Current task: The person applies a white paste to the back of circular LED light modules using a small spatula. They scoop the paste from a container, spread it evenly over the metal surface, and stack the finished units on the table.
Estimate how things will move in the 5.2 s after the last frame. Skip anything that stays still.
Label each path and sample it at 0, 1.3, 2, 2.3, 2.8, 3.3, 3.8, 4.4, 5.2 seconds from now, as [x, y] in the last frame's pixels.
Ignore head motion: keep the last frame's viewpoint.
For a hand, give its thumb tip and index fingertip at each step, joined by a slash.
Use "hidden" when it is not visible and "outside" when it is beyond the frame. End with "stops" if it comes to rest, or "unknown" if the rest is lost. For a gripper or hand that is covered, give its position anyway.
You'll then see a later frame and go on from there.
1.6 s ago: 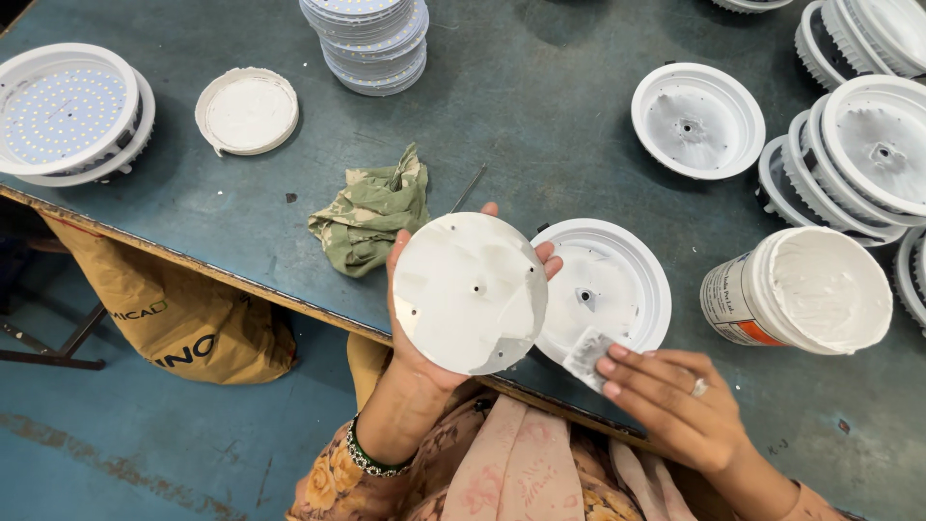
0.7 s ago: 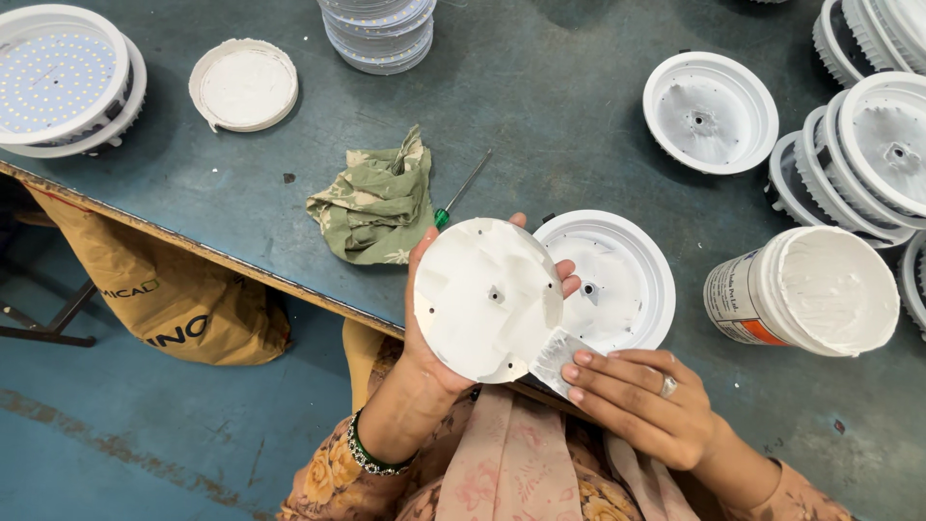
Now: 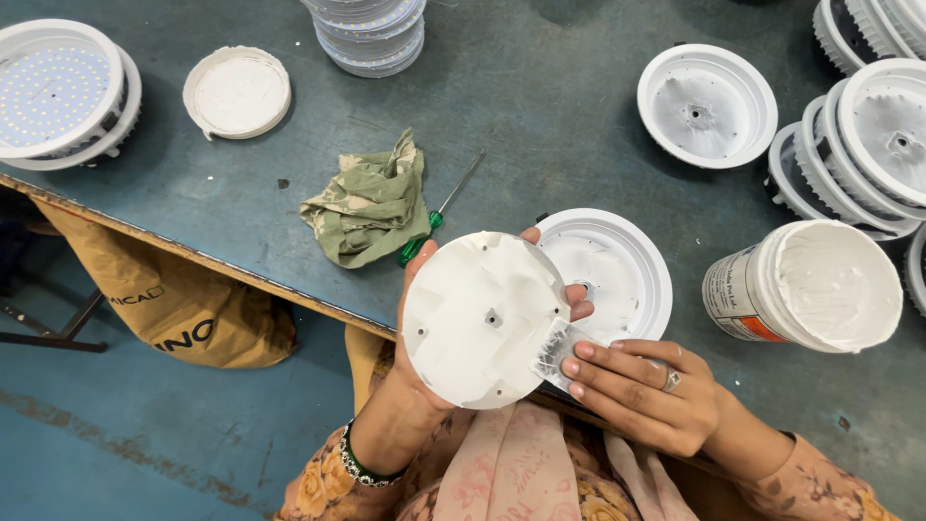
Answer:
round LED circuit board: [486, 320] [590, 288] [590, 288] [590, 288] [590, 288] [585, 291] [409, 231] [503, 281] [498, 278]
white round lamp housing: [599, 281] [599, 281] [599, 281] [599, 281] [599, 281] [593, 291] [404, 230] [503, 277] [500, 276]
small flat spatula: [558, 353] [744, 309] [692, 311] [705, 311] [707, 316] [723, 340] [717, 322] [717, 338] [714, 339]
green patterned rag: [368, 205] [368, 205] [387, 208] [401, 206] [404, 214] [397, 190] stops
left hand: [424, 238]/[537, 231] [627, 306]/[639, 223] [391, 219]/[389, 169] [366, 221]/[385, 208] [365, 220]/[397, 197] [539, 329]/[552, 331] [389, 307]/[401, 299] [510, 344]/[497, 272] [507, 315]/[492, 254]
right hand: [591, 392]/[578, 380] [773, 334]/[778, 330] [716, 326]/[714, 312] [730, 328]/[726, 314] [742, 340]/[743, 323] [743, 350]/[738, 340] [732, 330]/[727, 326] [737, 345]/[728, 343] [733, 347]/[726, 344]

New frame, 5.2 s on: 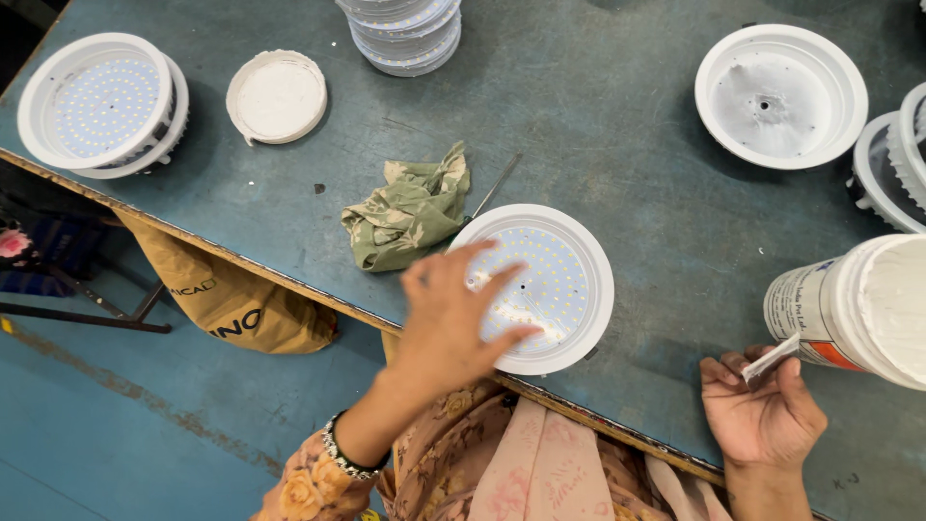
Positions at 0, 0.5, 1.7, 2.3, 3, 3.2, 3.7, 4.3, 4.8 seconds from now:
round LED circuit board: [527, 287] [523, 285] [523, 281] [523, 281] [523, 281] [523, 281] [524, 282] [408, 220] [60, 117]
white round lamp housing: [528, 288] [528, 285] [528, 281] [528, 281] [528, 281] [528, 281] [529, 282] [411, 213] [51, 112]
small flat spatula: [771, 357] [767, 354] [767, 355] [764, 350] [765, 347] [763, 348] [761, 347] [771, 338] [771, 334]
green patterned rag: [407, 211] [407, 211] [407, 211] [407, 211] [422, 197] [424, 224] stops
left hand: [534, 333]/[519, 266] [497, 295]/[444, 219] [465, 258]/[459, 220] [426, 251]/[408, 187] [412, 233]/[393, 214] [417, 274]/[395, 229] [467, 296]/[467, 312] [317, 240]/[330, 267] [38, 161]/[95, 177]
right hand: [794, 368]/[785, 365] [790, 365]/[781, 359] [794, 360]/[781, 357] [788, 360]/[778, 355] [787, 359]/[778, 354] [791, 354]/[779, 350] [791, 355]/[779, 347] [790, 350]/[783, 345] [795, 327]/[779, 323]

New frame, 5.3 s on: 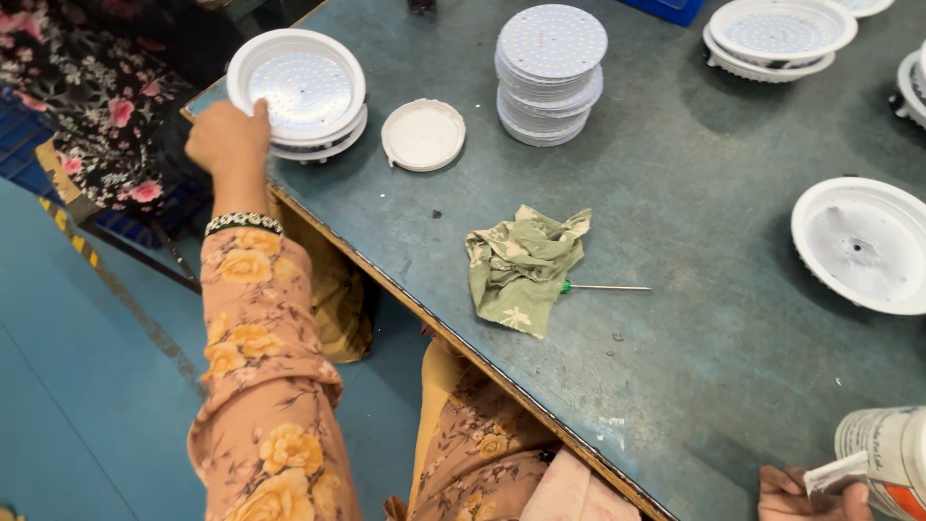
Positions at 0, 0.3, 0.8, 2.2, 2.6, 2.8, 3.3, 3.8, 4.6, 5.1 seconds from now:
round LED circuit board: [298, 93] [301, 89] [303, 84] [397, 56] stops
white round lamp housing: [297, 85] [297, 83] [301, 78] [387, 50] stops
small flat spatula: [835, 472] [834, 472] [835, 475] [812, 458] [801, 470] [802, 482] outside outside outside outside
green patterned rag: [522, 266] [522, 266] [522, 266] [561, 255] [595, 282] stops
white round lamp housing: [867, 245] [867, 245] [867, 245] [867, 245] [867, 245] [892, 239] [814, 281] stops
white paste tub: [887, 459] [887, 459] [887, 459] [887, 459] [887, 459] [887, 459] [887, 459] outside outside outside
left hand: [265, 101]/[231, 119] [256, 101]/[189, 105] [293, 120]/[271, 130] [547, 266]/[555, 234] [789, 340]/[838, 296] [829, 322]/[884, 279] outside/[879, 375] outside outside outside
right hand: [859, 479]/[851, 470] [852, 484]/[848, 479] [854, 479]/[860, 472] [849, 482]/[851, 473] [837, 488]/[830, 470] [845, 500]/[832, 478] outside outside outside outside

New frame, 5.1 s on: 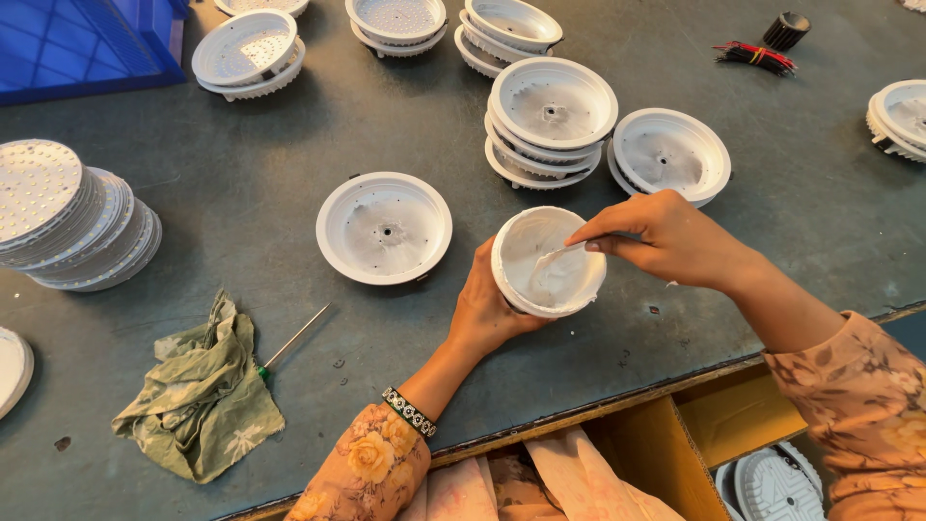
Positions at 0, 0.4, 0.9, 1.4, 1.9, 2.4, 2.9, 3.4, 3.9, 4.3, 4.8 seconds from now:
small flat spatula: [567, 250] [543, 271] [572, 270] [586, 213] [365, 263] [332, 218] [262, 226] [267, 234] [324, 228] stops
green patterned rag: [201, 394] [201, 394] [201, 394] [201, 394] [213, 392] [279, 338] [346, 374] [358, 379] [336, 407] [342, 384] [384, 336]
white paste tub: [547, 263] [543, 261] [539, 261] [533, 279] stops
left hand: [554, 318]/[510, 234] [554, 320]/[508, 236] [552, 323]/[499, 235] [489, 357]/[452, 272] [200, 379]/[165, 354] [281, 364]/[268, 330] [319, 344]/[309, 327] [337, 357]/[333, 342] [293, 422]/[290, 402] [314, 393]/[312, 360] [360, 350]/[363, 317]
right hand: [593, 252]/[569, 239] [563, 274]/[545, 264] [588, 262]/[569, 251] [619, 204]/[600, 194] [391, 253]/[381, 240] [357, 221]/[352, 205] [304, 248]/[286, 234] [308, 251]/[289, 239] [350, 228]/[341, 212] [343, 232]/[339, 215] [347, 240]/[341, 226]

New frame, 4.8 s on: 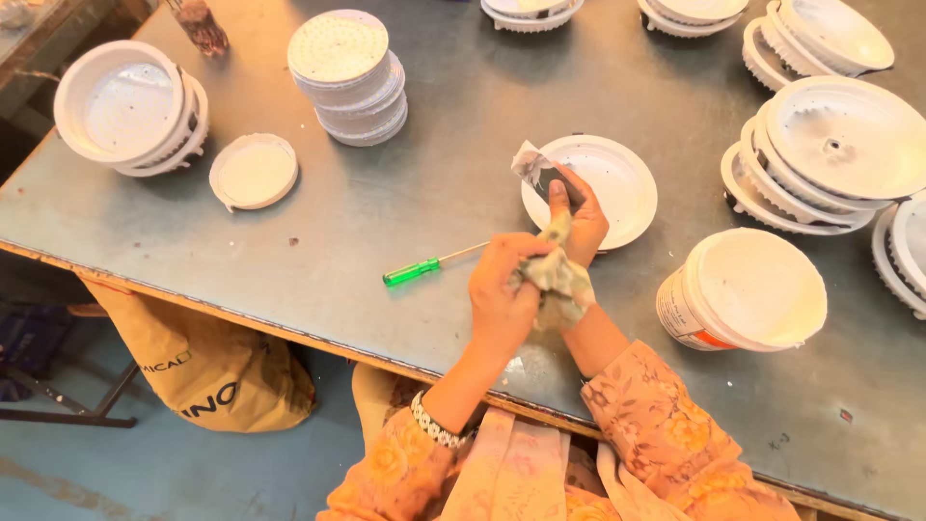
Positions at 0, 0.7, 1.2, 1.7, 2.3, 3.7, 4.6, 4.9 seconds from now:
small flat spatula: [535, 168] [537, 167] [552, 175] [540, 187] [524, 196] [639, 248] [534, 286] [515, 280]
green patterned rag: [558, 279] [567, 343] [515, 282] [564, 306] [565, 316] [346, 257] stops
white round lamp housing: [592, 192] [592, 192] [592, 192] [592, 192] [592, 192] [588, 187] [553, 312] [548, 311]
left hand: [529, 283]/[547, 254] [531, 345]/[566, 326] [491, 304]/[507, 273] [537, 313]/[560, 287] [542, 327]/[565, 302] [549, 261]/[565, 223] [502, 281]/[499, 258] [501, 276]/[501, 253]
right hand: [555, 183]/[553, 168] [562, 180]/[556, 162] [584, 185]/[578, 164] [565, 192]/[559, 175] [541, 210]/[538, 194] [667, 251]/[661, 240] [571, 301]/[546, 286] [553, 290]/[519, 279]

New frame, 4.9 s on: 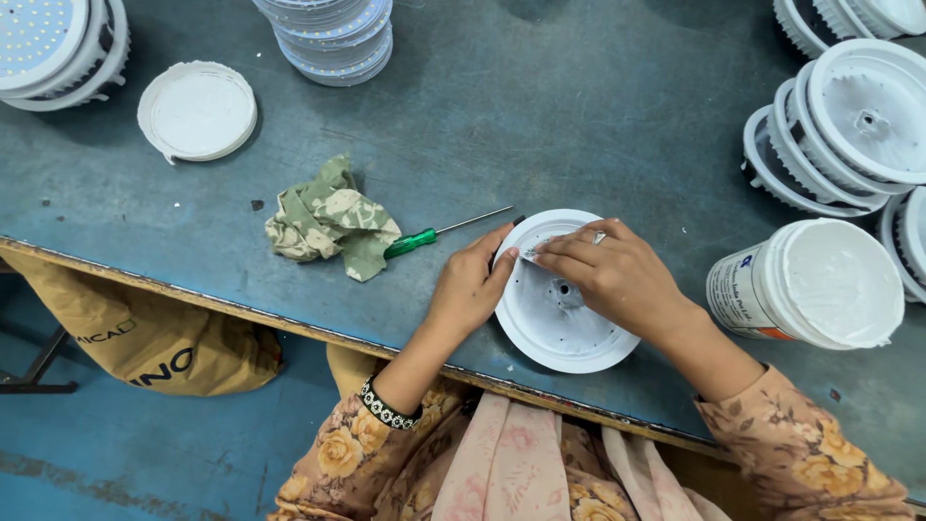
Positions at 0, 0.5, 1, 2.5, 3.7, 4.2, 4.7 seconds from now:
small flat spatula: [531, 255] [541, 277] [572, 253] [552, 277] [536, 281] [553, 282] [617, 281]
white round lamp housing: [567, 291] [564, 291] [564, 289] [557, 290] [558, 291] [557, 290] [559, 319]
left hand: [513, 249]/[511, 222] [510, 250]/[507, 223] [508, 248]/[506, 222] [504, 247]/[500, 224] [503, 249]/[500, 226] [499, 249]/[496, 226] [496, 280]/[479, 249]
right hand: [573, 268]/[537, 255] [592, 301]/[559, 285] [610, 270]/[578, 256] [599, 292]/[573, 279] [573, 287]/[544, 279] [602, 289]/[574, 278] [630, 289]/[620, 270]

